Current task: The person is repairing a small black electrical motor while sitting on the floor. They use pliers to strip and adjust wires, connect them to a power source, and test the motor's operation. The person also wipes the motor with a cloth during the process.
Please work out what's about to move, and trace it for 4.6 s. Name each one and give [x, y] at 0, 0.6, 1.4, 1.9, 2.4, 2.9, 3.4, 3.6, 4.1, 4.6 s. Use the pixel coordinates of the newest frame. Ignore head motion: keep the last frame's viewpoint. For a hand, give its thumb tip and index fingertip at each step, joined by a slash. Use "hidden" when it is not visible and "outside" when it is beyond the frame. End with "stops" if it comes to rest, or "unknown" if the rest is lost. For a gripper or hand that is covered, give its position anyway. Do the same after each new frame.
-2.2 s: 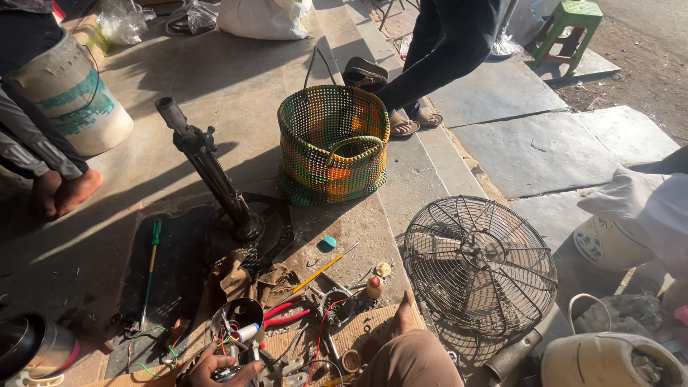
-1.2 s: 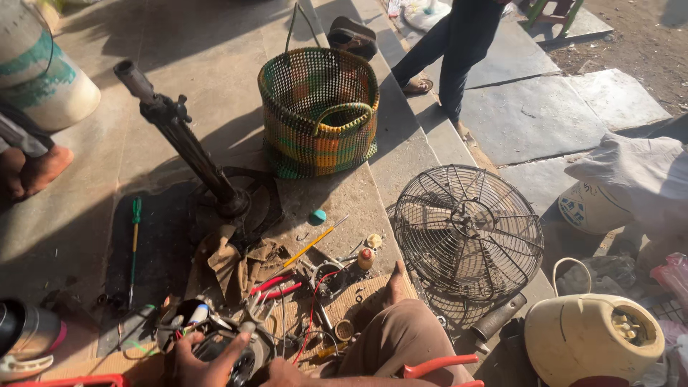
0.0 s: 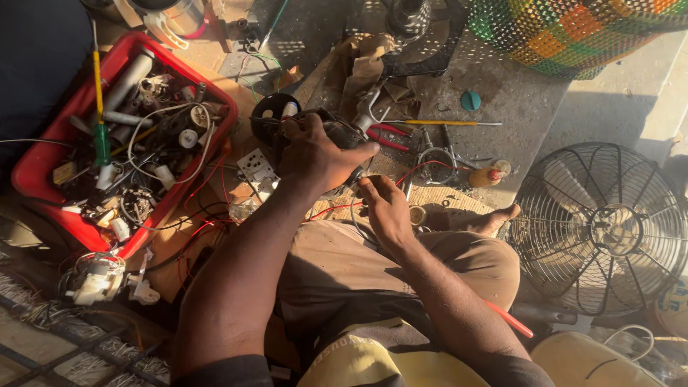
right hand: [364, 175]/[358, 182] [363, 177]/[357, 184] [362, 176]/[358, 183] [359, 184]/[364, 180] [371, 175]/[361, 186] [362, 186]/[370, 180] [370, 174]/[367, 191] [370, 172]/[363, 191] [365, 187]/[373, 177] [366, 182]/[368, 182]

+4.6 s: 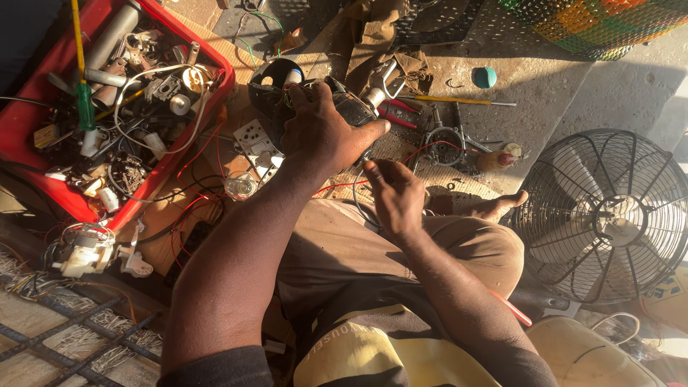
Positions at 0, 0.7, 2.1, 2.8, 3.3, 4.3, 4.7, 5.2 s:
thin grey power cord: hidden hidden [276, 176] [261, 163] stops
left hand: [385, 131]/[314, 79] [385, 130]/[314, 80] [283, 129]/[266, 113] [245, 94]/[239, 90] [251, 92]/[245, 88] stops
right hand: [370, 166]/[371, 165] [366, 171]/[374, 159] [482, 149]/[476, 141] [484, 146]/[477, 139] [478, 146]/[473, 138] [368, 140]/[364, 152] [370, 138]/[362, 150] [377, 137]/[363, 151]

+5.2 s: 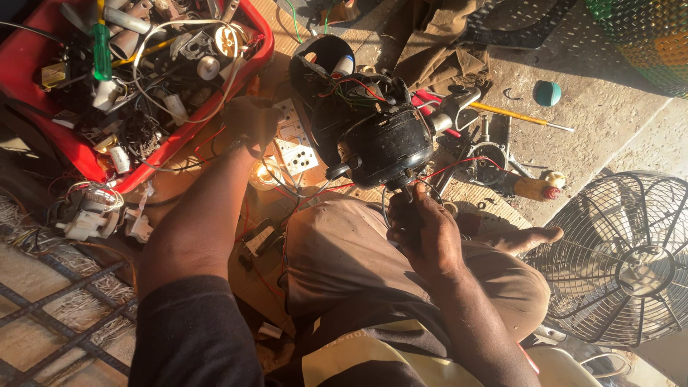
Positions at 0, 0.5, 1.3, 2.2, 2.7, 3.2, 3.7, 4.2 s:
thin grey power cord: [287, 188] [286, 207] [305, 216] [302, 226] [314, 220] [319, 219] [325, 222] [326, 226]
left hand: [288, 103]/[279, 97] [300, 146]/[293, 143] [321, 166]/[314, 163] [321, 159]/[314, 155] [346, 206]/[340, 194] [347, 214]/[346, 204] [350, 221]/[345, 208] [352, 225]/[346, 211]
right hand: [423, 189]/[403, 200] [483, 213]/[464, 218] [499, 223]/[488, 224] [427, 215]/[411, 219] [419, 214]/[407, 225] [416, 214]/[411, 212] [420, 210]/[420, 211] [422, 208]/[412, 218]

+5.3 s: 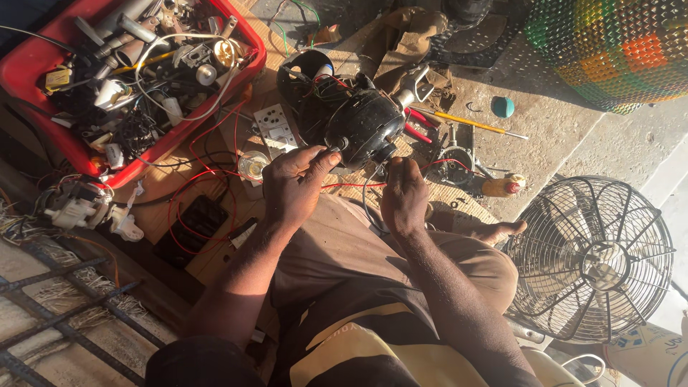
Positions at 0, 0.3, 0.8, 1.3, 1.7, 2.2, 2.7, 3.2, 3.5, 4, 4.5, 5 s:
thin grey power cord: [313, 159] [314, 159] [317, 162] [314, 156] [314, 157] [311, 162] [281, 195] [317, 176] [333, 169] [316, 179] [320, 171] hidden
left hand: [335, 157]/[332, 150] [336, 155]/[334, 149] [336, 158]/[334, 153] [334, 154]/[333, 146] [333, 154]/[331, 146] [324, 147]/[318, 139] [286, 135]/[281, 132] [329, 164]/[312, 161] [340, 161]/[323, 166] [318, 134]/[309, 143] [335, 179]/[326, 167] [330, 209]/[339, 201]
right hand: [396, 157]/[392, 170] [399, 154]/[388, 169] [397, 163]/[388, 172] [396, 152]/[386, 168] [394, 156]/[388, 165] [469, 178]/[449, 190] [485, 192]/[470, 194] [554, 209]/[491, 160] [480, 161]/[466, 161] [478, 166]/[466, 165] [461, 175]/[456, 178] [568, 239]/[571, 227]

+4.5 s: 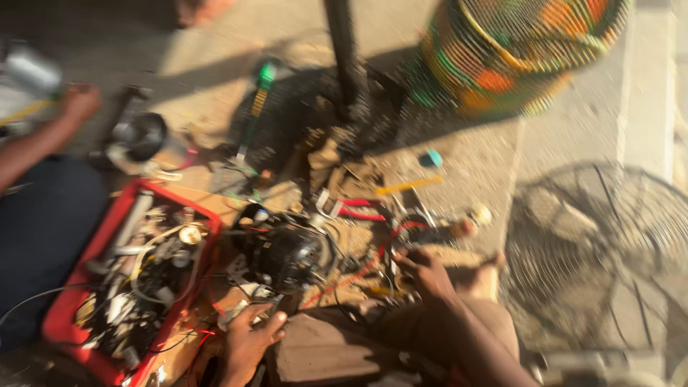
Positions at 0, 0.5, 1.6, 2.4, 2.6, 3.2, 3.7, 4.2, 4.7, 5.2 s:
brown cloth rag: [344, 167] [344, 167] [344, 167] [382, 126] [437, 124] [434, 148] [416, 234] [407, 237] [381, 276] [383, 268]
left hand: [282, 311]/[276, 301] [298, 336]/[309, 322] [264, 284]/[268, 272] [251, 285]/[256, 277] [255, 302]/[249, 293] [318, 326]/[325, 269] [408, 262]/[417, 235] [366, 281]/[364, 259] [342, 278]/[358, 261] [357, 265]/[377, 253]
right hand: [393, 252]/[394, 255] [508, 276]/[508, 259] [333, 161]/[338, 167] [394, 73]/[387, 76] [457, 68]/[452, 60] [415, 160]/[425, 114] [419, 270]/[406, 245] [408, 279]/[404, 257] [438, 313]/[425, 282] [380, 293]/[376, 262]

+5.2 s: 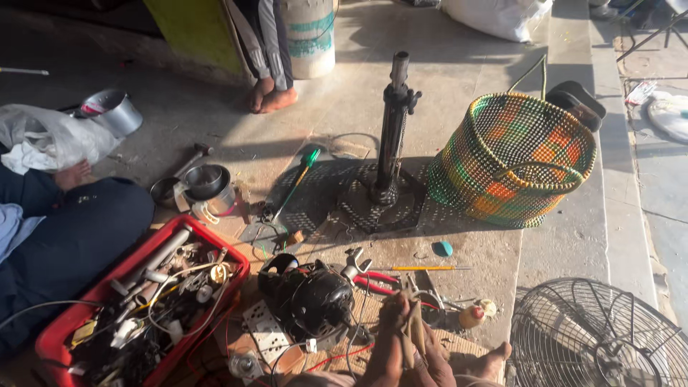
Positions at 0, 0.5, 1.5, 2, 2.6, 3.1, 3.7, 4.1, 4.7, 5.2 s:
brown cloth rag: [411, 328] [418, 338] [419, 336] [398, 343] [427, 337] [418, 354] [395, 344] [397, 338] [413, 352] [397, 344]
left hand: [415, 295]/[427, 292] [405, 302]/[411, 298] [413, 324]/[421, 317] [391, 318]/[409, 316] [420, 334]/[434, 322] [418, 328]/[405, 301] [400, 318]/[396, 298] [401, 311]/[398, 293] [412, 321]/[417, 316] [392, 312]/[405, 316]
right hand: [419, 337]/[414, 311] [412, 331]/[405, 302] [415, 356]/[418, 324] [416, 384]/[408, 337] [455, 338]/[437, 319] [427, 325]/[416, 319] [443, 358]/[411, 310] [432, 368]/[412, 319] [408, 347]/[412, 320] [395, 371]/[396, 329]

